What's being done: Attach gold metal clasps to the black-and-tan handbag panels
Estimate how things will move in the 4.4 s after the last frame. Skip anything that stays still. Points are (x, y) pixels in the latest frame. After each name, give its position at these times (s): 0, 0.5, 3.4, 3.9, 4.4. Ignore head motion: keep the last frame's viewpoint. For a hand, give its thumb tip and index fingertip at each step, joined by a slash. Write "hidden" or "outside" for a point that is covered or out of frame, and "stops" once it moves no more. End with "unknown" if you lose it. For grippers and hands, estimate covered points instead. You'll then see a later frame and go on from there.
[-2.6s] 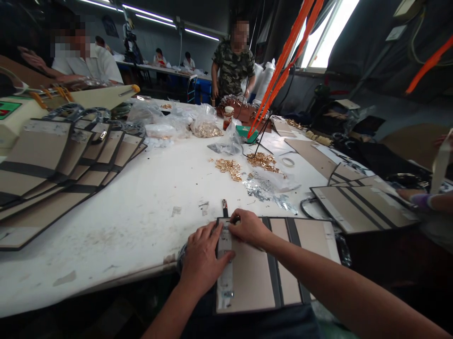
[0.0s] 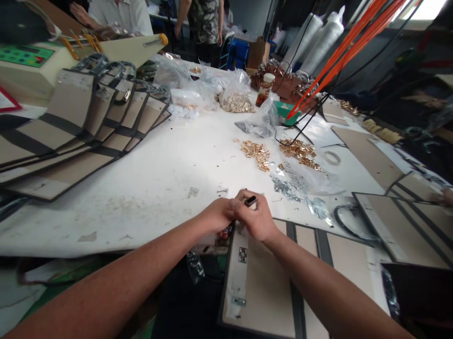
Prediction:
black-and-tan handbag panel: (301, 281) (306, 286) outside stops
black-and-tan handbag panel: (44, 130) (44, 130) outside (210, 231) (299, 281)
small hand tool with dark tip: (248, 202) (278, 204) hidden hidden outside
left hand: (241, 217)/(237, 221) (242, 215)/(238, 222) (59, 146)/(56, 121) (205, 267)/(221, 235) (277, 195)/(254, 199)
right hand: (241, 195)/(248, 213) (255, 199)/(258, 214) unknown

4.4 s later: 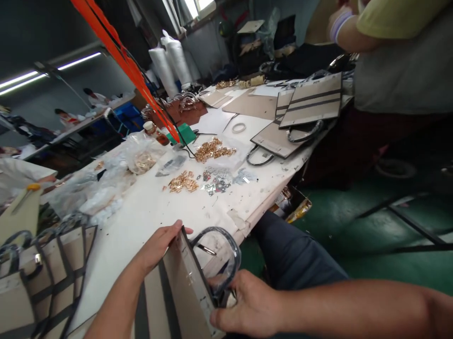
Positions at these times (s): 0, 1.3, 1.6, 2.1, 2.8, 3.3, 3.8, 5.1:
black-and-tan handbag panel: (163, 301) outside outside outside (147, 305) (141, 334) outside outside
small hand tool with dark tip: (228, 299) (227, 260) (227, 260) (223, 257) (220, 257) (220, 250) (249, 178) (203, 239)
left hand: (183, 222)/(188, 230) (214, 240)/(212, 224) (201, 245)/(202, 236) (207, 265)/(203, 247) (208, 263)/(202, 244) (208, 263)/(202, 245) (207, 263)/(199, 246) (211, 265)/(201, 248)
right hand: (211, 321)/(196, 323) (227, 272)/(216, 251) (223, 267)/(215, 248) (217, 265)/(210, 246) (217, 264)/(209, 243) (219, 254)/(213, 241) (245, 184)/(248, 180) (203, 249)/(206, 249)

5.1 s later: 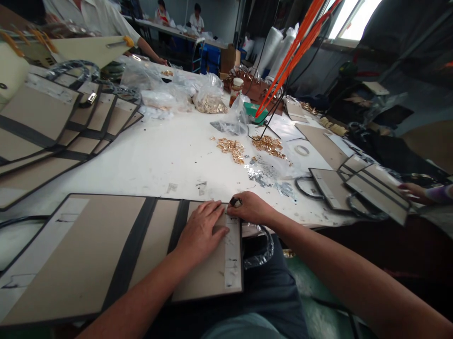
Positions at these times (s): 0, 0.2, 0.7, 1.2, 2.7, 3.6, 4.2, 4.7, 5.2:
black-and-tan handbag panel: (134, 252) (133, 253) (134, 253) (135, 253) (135, 250) (139, 248) (141, 245) stops
small hand tool with dark tip: (236, 202) (236, 203) (238, 200) (240, 201) (244, 217) (245, 209) (245, 206) stops
left hand: (224, 227)/(226, 207) (224, 227)/(226, 207) (224, 227)/(226, 207) (227, 214)/(229, 209) (226, 212)/(229, 212) (228, 213)/(231, 212) (228, 213)/(231, 211) (232, 212)/(233, 211) (232, 212)/(234, 211)
right hand: (230, 210)/(231, 212) (230, 211)/(231, 212) (235, 210)/(235, 214) (236, 210)/(235, 213) (236, 218)/(235, 216) (238, 214)/(235, 215) (239, 213)/(243, 217) stops

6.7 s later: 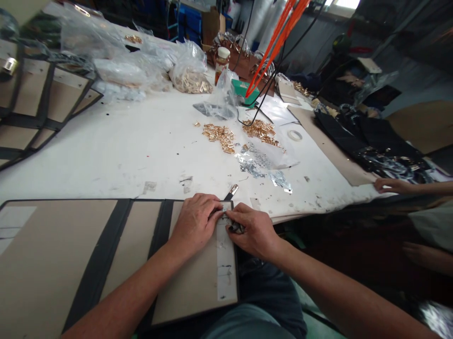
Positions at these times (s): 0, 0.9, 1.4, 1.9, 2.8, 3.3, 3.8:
black-and-tan handbag panel: (106, 266) (106, 269) (116, 239) (109, 273) (94, 275) stops
small hand tool with dark tip: (236, 227) (237, 214) (258, 179) (268, 173) (229, 236) (230, 240) (240, 205)
square silver backing plate: hidden hidden hidden (257, 177) (221, 248) (222, 251) (221, 245)
right hand: (231, 229)/(223, 220) (229, 214)/(224, 212) (250, 183)/(248, 179) (257, 180)/(257, 180) (223, 241)/(222, 241) (225, 242)/(223, 242) (249, 176)/(251, 196)

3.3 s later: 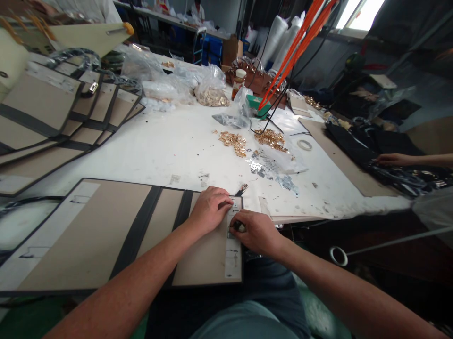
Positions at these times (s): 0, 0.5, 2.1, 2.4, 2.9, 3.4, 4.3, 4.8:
black-and-tan handbag panel: (138, 235) (139, 233) (139, 234) (140, 231) (143, 228) (139, 235) (145, 232) (144, 227)
small hand tool with dark tip: (239, 227) (250, 191) (216, 179) (235, 177) (239, 182) (243, 183) (248, 184) (255, 203)
left hand: (229, 204)/(232, 205) (229, 204)/(231, 204) (227, 204)/(230, 192) (229, 207)/(229, 196) (225, 206)/(226, 200) (210, 282)/(235, 240) (212, 276)/(236, 234) (217, 271)/(236, 232)
right hand: (235, 228)/(233, 227) (258, 167)/(259, 185) (194, 179)/(211, 189) (215, 172)/(228, 190) (223, 175)/(232, 194) (228, 171)/(235, 191) (235, 173)/(240, 193) (257, 183)/(257, 201)

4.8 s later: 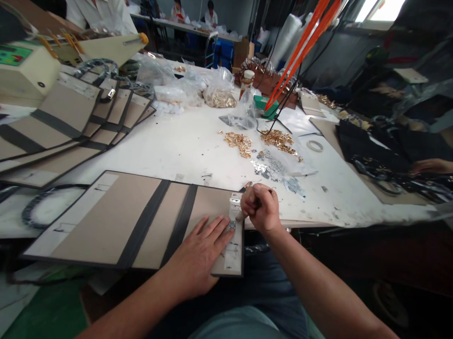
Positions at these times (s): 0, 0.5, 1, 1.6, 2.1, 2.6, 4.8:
black-and-tan handbag panel: (147, 222) (146, 222) (145, 223) (148, 222) (99, 237) hidden (242, 222)
small hand tool with dark tip: (252, 204) (243, 210) (239, 202) (248, 213) (270, 283) (253, 271) (231, 200)
left hand: (214, 270)/(235, 233) (217, 271)/(234, 232) (218, 269)/(233, 235) (216, 269)/(231, 235) (158, 253)/(166, 227) unknown
right hand: (255, 184)/(255, 202) (230, 199)/(236, 219) (215, 198)/(225, 219) (235, 204)/(242, 226) (239, 294)/(233, 278) unknown

